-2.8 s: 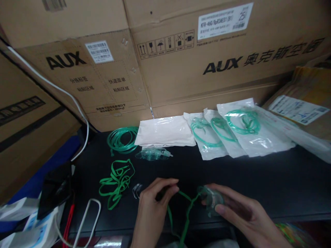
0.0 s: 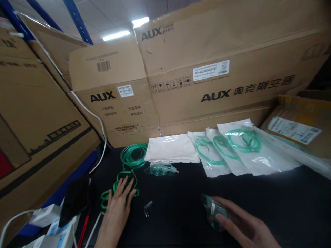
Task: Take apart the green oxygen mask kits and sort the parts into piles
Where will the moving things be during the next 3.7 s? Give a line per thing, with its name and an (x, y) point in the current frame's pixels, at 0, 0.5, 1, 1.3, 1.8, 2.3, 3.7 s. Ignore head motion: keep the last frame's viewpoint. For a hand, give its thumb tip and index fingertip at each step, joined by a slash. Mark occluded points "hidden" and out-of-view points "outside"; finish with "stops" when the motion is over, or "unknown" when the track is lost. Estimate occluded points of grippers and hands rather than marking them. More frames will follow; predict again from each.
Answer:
left hand: (132, 191)/(135, 180) (191, 204)/(198, 210) (191, 210)/(194, 216) (190, 210)/(193, 208) (193, 217)/(197, 216) (194, 214)/(196, 215) (198, 215)/(201, 220)

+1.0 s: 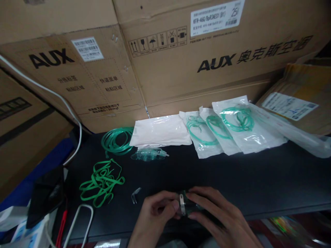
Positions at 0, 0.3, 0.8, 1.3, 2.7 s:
metal nose clip: (183, 204) (183, 199) (186, 201) (186, 201) (188, 195)
left hand: (182, 201)/(184, 202) (181, 197)/(184, 193) (183, 204)/(188, 201) (184, 201)/(186, 201) (189, 202)/(192, 204)
right hand: (192, 213)/(184, 198) (193, 206)/(184, 189) (192, 205)/(183, 195) (190, 203)/(184, 198) (191, 201)/(183, 192)

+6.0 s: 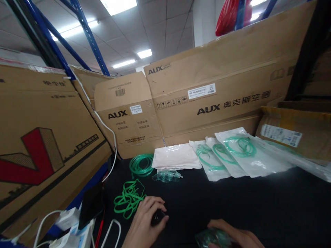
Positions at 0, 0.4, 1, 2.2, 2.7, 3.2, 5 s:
clear green oxygen mask: hidden (219, 212) (175, 176) hidden hidden hidden hidden
white and clear plastic pouch: (292, 157) (292, 157) (292, 157) (270, 137) (200, 160) (184, 182) (176, 154)
coiled green tubing: hidden hidden hidden hidden (201, 160) (186, 175) hidden
left hand: (163, 215)/(165, 212) (160, 212)/(165, 194) (167, 176)/(173, 170) unknown

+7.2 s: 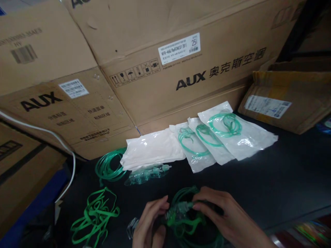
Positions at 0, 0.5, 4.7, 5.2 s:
coiled green tubing: (197, 219) (193, 212) (106, 169) (107, 168)
clear green oxygen mask: (178, 211) (174, 209) (155, 225) (158, 210)
green elastic strap: (186, 224) (185, 231) (175, 234) (157, 229)
right hand: (191, 204)/(190, 212) (192, 206)/(186, 207) (191, 216)/(183, 208) (166, 218)/(160, 205)

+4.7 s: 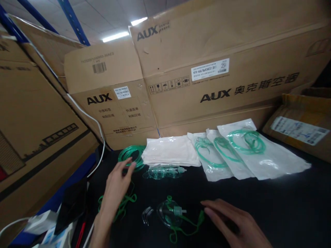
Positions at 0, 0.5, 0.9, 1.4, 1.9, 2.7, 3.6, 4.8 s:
clear green oxygen mask: (171, 213) (174, 201) (189, 198) (194, 201) (216, 195) (209, 205) (218, 208) (216, 214)
green elastic strap: (189, 225) (171, 219) (192, 220) (193, 222) (191, 212) (187, 204) (192, 210) (183, 207)
left hand: (135, 163)/(134, 160) (158, 196)/(163, 193) (184, 208)/(188, 209) (186, 222)/(195, 220) (173, 220)/(175, 226) (195, 209)/(197, 205) (198, 218)/(202, 218) (200, 226)/(205, 232)
right hand: (205, 213)/(197, 206) (179, 212)/(175, 199) (188, 205)/(184, 203) (193, 209)/(191, 202) (215, 200)/(214, 196) (211, 215)/(202, 197) (225, 216)/(214, 201) (220, 222)/(209, 205)

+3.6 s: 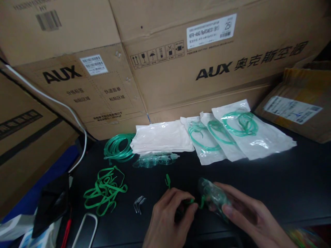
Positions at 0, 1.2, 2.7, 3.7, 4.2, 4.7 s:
clear green oxygen mask: (214, 197) (212, 204) (215, 220) (227, 203) (216, 210) (205, 217)
green elastic strap: (185, 198) (176, 196) (175, 196) (175, 185) (171, 182) (102, 189)
left hand: (192, 205)/(196, 204) (194, 211)/(198, 217) (193, 223)/(200, 225) (179, 204)/(163, 171) (161, 183)/(170, 183) (122, 189)/(121, 171)
right hand: (221, 203)/(208, 187) (216, 209)/(203, 191) (224, 230)/(207, 202) (228, 209)/(217, 190) unknown

